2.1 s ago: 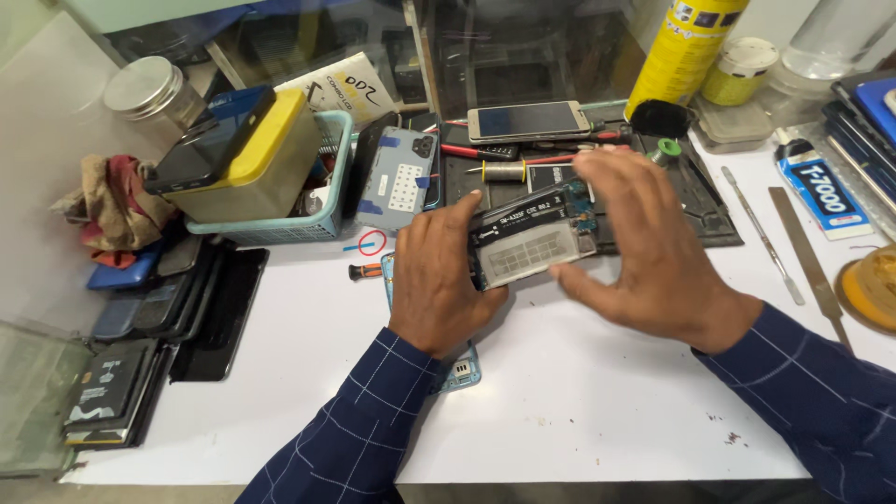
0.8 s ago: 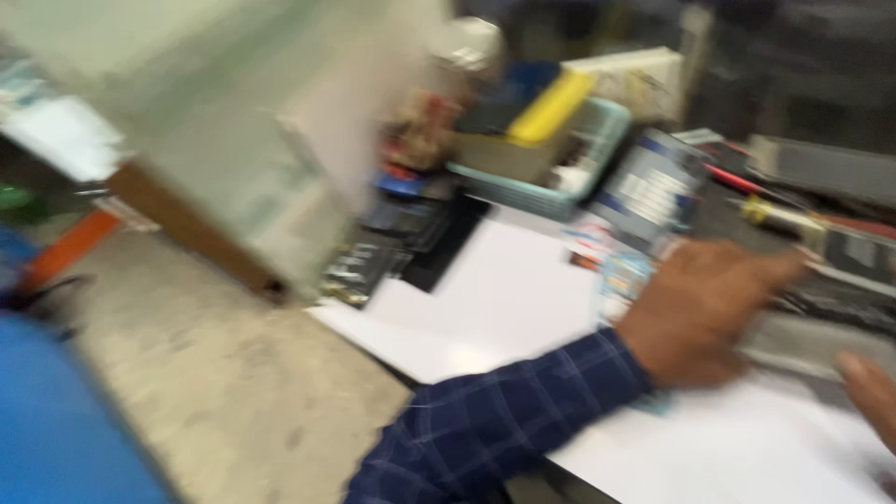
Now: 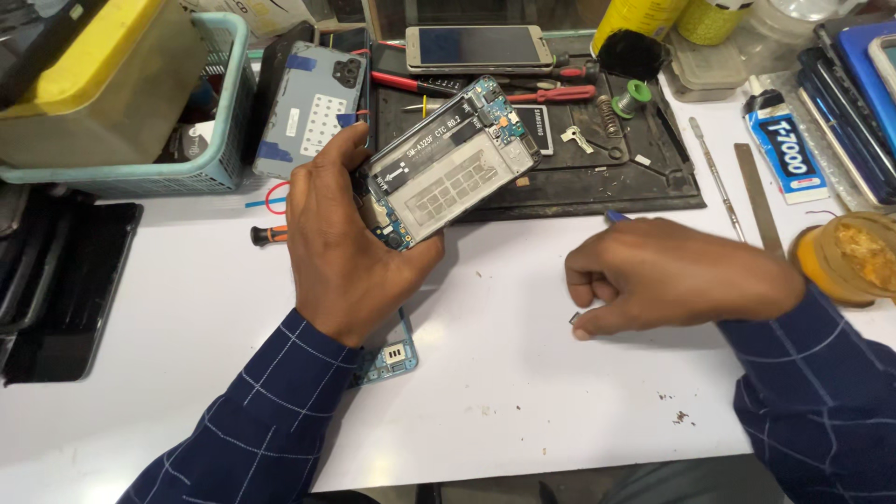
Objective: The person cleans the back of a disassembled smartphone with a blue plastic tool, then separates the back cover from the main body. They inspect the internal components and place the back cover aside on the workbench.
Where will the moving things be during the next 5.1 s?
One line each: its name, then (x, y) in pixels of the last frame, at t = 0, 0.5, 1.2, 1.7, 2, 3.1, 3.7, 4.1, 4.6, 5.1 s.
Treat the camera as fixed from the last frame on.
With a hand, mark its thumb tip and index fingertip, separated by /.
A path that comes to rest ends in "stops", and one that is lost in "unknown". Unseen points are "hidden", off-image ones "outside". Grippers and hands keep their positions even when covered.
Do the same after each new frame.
opened smartphone body: (445, 165) (432, 157) (521, 279) (513, 299) (516, 302) (526, 292) stops
purple screwdriver: hidden hidden (416, 199) (416, 199) (416, 199) (416, 199) (421, 195) (428, 187) (477, 203) (520, 214)
blue plastic brush tool: (619, 218) hidden hidden (686, 271) (692, 271) (664, 225) (654, 229) stops
light blue phone back frame: (364, 308) (364, 308) (364, 308) (364, 308) (364, 308) (364, 308) (364, 308) (364, 308) (364, 308) (391, 317)
small grey metal piece: (575, 319) (536, 266) (567, 186) (552, 192) stops
left hand: (429, 223)/(359, 127) (424, 220)/(348, 121) (486, 325)/(478, 194) (495, 358)/(493, 227) (490, 343)/(496, 229) (509, 341)/(494, 212) (405, 213)/(397, 191) (403, 199)/(404, 185) (442, 219)/(446, 205) (454, 258)/(457, 200)
right hand: (580, 338)/(606, 315) (539, 279)/(550, 268) (571, 187)/(573, 165) (615, 226)/(649, 215) (620, 241)/(650, 235) (565, 246)/(568, 212) (562, 214)/(566, 190) (547, 218)/(545, 197) (525, 233)/(519, 174) (535, 220)/(534, 205)

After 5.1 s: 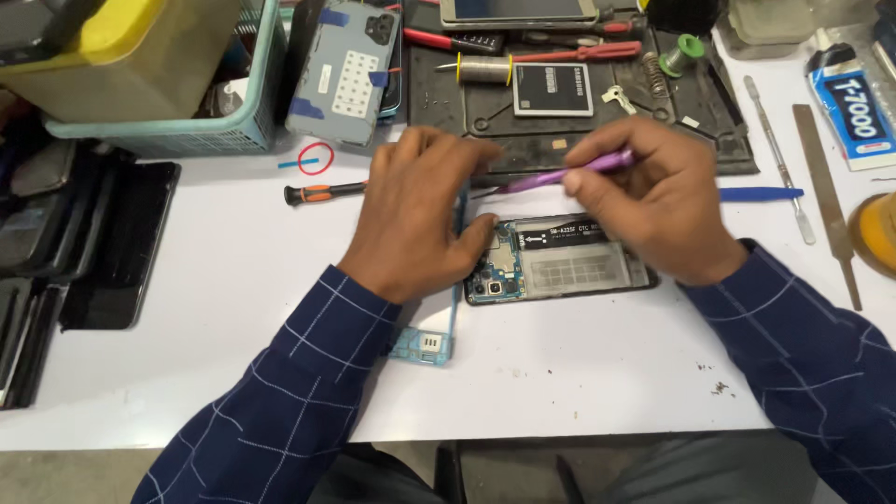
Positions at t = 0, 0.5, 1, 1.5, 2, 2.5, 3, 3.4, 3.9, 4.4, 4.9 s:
opened smartphone body: (559, 259) (559, 259) (557, 254) (546, 250) (542, 247) (525, 243) (523, 245) stops
purple screwdriver: (557, 176) (616, 125) (635, 140) (651, 135) (669, 157) (662, 165) (640, 184) (632, 192) (643, 180) (687, 135) (670, 147)
light blue phone back frame: (426, 276) (401, 264) (383, 258) (372, 245) stops
left hand: (487, 223)/(491, 162) (431, 217)/(453, 155) (500, 304)/(487, 204) (479, 296)/(469, 210) (508, 298)/(495, 209) (502, 295)/(479, 199) (493, 292)/(475, 204) (493, 290)/(477, 207) (495, 290)/(483, 190) (392, 152)/(419, 115) (386, 155)/(403, 113)
right hand: (573, 183)/(572, 168) (632, 127)/(624, 117) (644, 117)/(643, 139) (668, 96)/(667, 129) (659, 105)/(674, 142) (655, 107)/(662, 158) (593, 209)/(603, 202) (594, 224)/(605, 210) (599, 206)/(608, 203) (725, 80)/(663, 134) (658, 111)/(645, 137)

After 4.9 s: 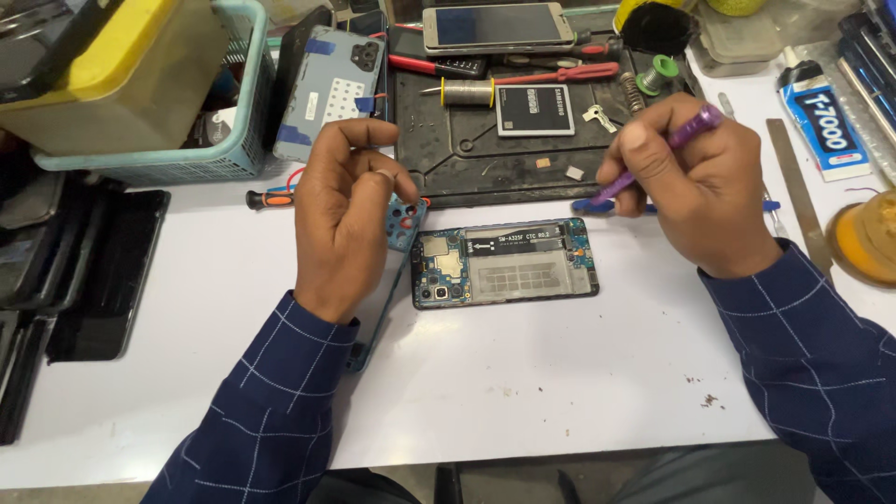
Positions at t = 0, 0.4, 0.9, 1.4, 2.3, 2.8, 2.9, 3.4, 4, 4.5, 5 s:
opened smartphone body: (504, 263) (504, 263) (504, 263) (504, 263) (504, 263) (504, 263) (531, 269) (547, 303) (553, 306) stops
purple screwdriver: (648, 164) (642, 180) (638, 179) (633, 162) (629, 150) (606, 141) (599, 158) (515, 263) (521, 266) (515, 263) (528, 251)
left hand: (373, 178)/(389, 138) (380, 184)/(391, 143) (390, 194)/(394, 146) (466, 280)/(466, 190) (438, 239)/(444, 167) (466, 286)/(466, 192) (476, 310)/(469, 201) (484, 324)/(497, 204) (496, 334)/(505, 196) (495, 339)/(505, 188) (497, 335)/(505, 187)
right hand: (635, 130)/(624, 154) (623, 142)/(611, 186) (619, 147)/(609, 182) (598, 165)/(609, 146) (611, 152)/(632, 136) (600, 163)/(580, 161) (589, 175)/(572, 167) (529, 260)/(516, 262) (535, 259)/(522, 265) (527, 259)/(521, 263) (543, 248)/(530, 255)

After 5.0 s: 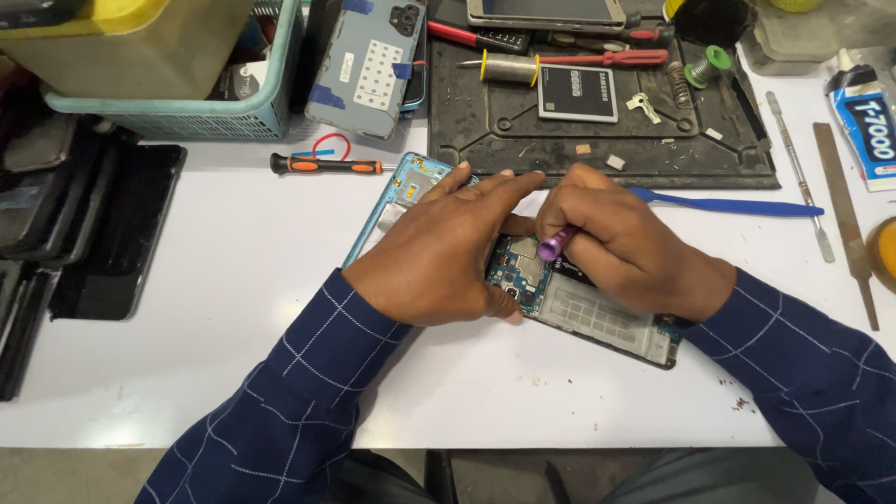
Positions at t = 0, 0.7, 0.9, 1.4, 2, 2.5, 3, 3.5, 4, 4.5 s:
purple screwdriver: (560, 239) (584, 259) (584, 260) (599, 224) (593, 215) (585, 216) (589, 231) (584, 235) (620, 200) (630, 199)
blue plastic brush tool: (720, 204) (720, 204) (720, 204) (720, 204) (720, 204) (720, 204) (720, 204) (720, 204) (760, 214) (742, 206)
left hand: (521, 323)/(543, 171) (516, 315)/(539, 172) (517, 318)/(542, 176) (515, 299)/(533, 172) (468, 181)/(457, 127) (459, 152)/(451, 122) (448, 153)/(433, 114) (457, 185)/(457, 144) (439, 211)/(451, 168) (438, 191)/(437, 153)
right hand: (574, 238)/(560, 244) (596, 263)/(545, 248) (585, 276)/(552, 260) (593, 241)/(590, 218) (581, 232)/(584, 210) (587, 216)/(587, 195) (603, 186)/(602, 170) (588, 226)/(587, 209) (617, 210)/(623, 191) (551, 345)/(547, 234)

